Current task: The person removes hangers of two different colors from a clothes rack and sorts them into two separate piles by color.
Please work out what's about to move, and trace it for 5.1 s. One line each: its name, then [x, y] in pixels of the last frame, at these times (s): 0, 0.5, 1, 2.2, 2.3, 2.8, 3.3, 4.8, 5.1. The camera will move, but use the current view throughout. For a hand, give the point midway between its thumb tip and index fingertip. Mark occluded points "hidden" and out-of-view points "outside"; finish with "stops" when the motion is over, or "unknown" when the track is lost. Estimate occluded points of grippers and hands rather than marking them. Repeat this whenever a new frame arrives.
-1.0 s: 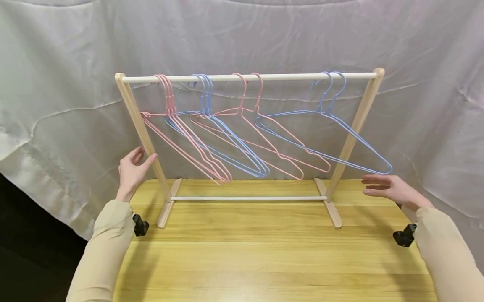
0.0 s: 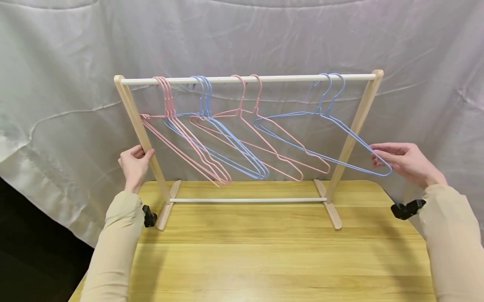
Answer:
blue wire hanger: [330, 131] [331, 131] [330, 131] [341, 118] [344, 118] [363, 125] [381, 141] [416, 163] [402, 174]
right hand: [376, 153] [372, 155] [372, 155] [378, 159] [379, 161] [390, 175] [401, 193] [418, 218] [414, 221]

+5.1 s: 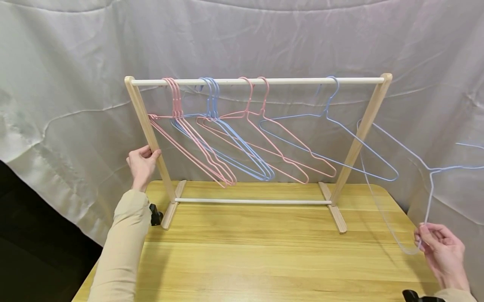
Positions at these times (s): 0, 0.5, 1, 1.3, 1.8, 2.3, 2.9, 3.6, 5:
blue wire hanger: [411, 179] [392, 193] [384, 207] [383, 213] [381, 218] [378, 224] stops
right hand: [422, 227] [414, 237] [409, 246] [408, 249] [405, 254] [400, 257] [401, 242] [397, 169] [377, 166]

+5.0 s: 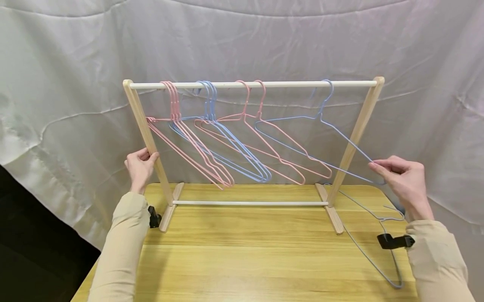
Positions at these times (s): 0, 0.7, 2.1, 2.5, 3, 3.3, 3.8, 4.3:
blue wire hanger: [321, 136] [324, 128] [338, 133] [358, 142] [379, 155] [393, 163] [410, 169] [419, 178]
right hand: [372, 166] [372, 164] [379, 179] [391, 194] [403, 213] [410, 223] [415, 232] [420, 239]

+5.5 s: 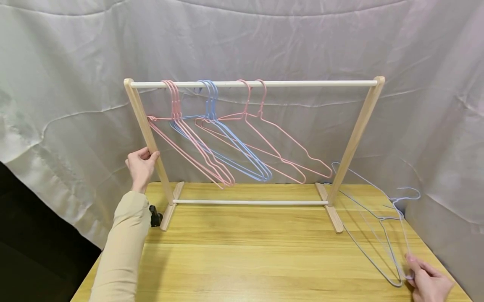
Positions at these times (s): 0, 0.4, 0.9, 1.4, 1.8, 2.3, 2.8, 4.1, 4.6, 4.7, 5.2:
blue wire hanger: [382, 212] [378, 219] [371, 222] stops
right hand: [411, 255] [406, 258] [402, 258] [401, 259] [395, 244] [366, 215] [341, 185] [304, 159] stops

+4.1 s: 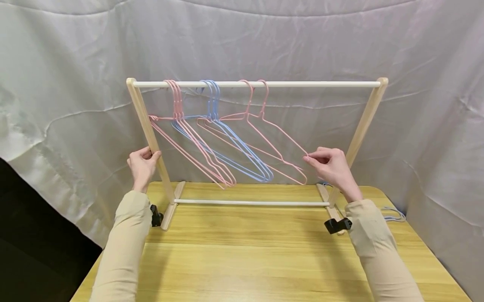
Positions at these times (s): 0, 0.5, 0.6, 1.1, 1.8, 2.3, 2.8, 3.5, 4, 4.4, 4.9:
pink wire hanger: [267, 135] [267, 135] [267, 134] [270, 131] [275, 131] [279, 139] [282, 155] [270, 184] [255, 213] [245, 226] [240, 231]
right hand: [305, 160] [306, 159] [305, 159] [308, 158] [314, 164] [318, 174] [318, 190] [309, 213] [297, 232] [290, 242] [283, 247]

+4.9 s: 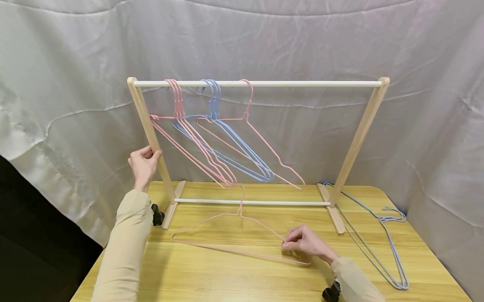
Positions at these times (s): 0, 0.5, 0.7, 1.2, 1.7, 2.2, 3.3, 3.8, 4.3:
pink wire hanger: [240, 231] [239, 239] [239, 241] [238, 245] stops
right hand: [284, 246] [283, 251] [283, 252] [282, 252] [283, 247] [293, 204] [284, 162] stops

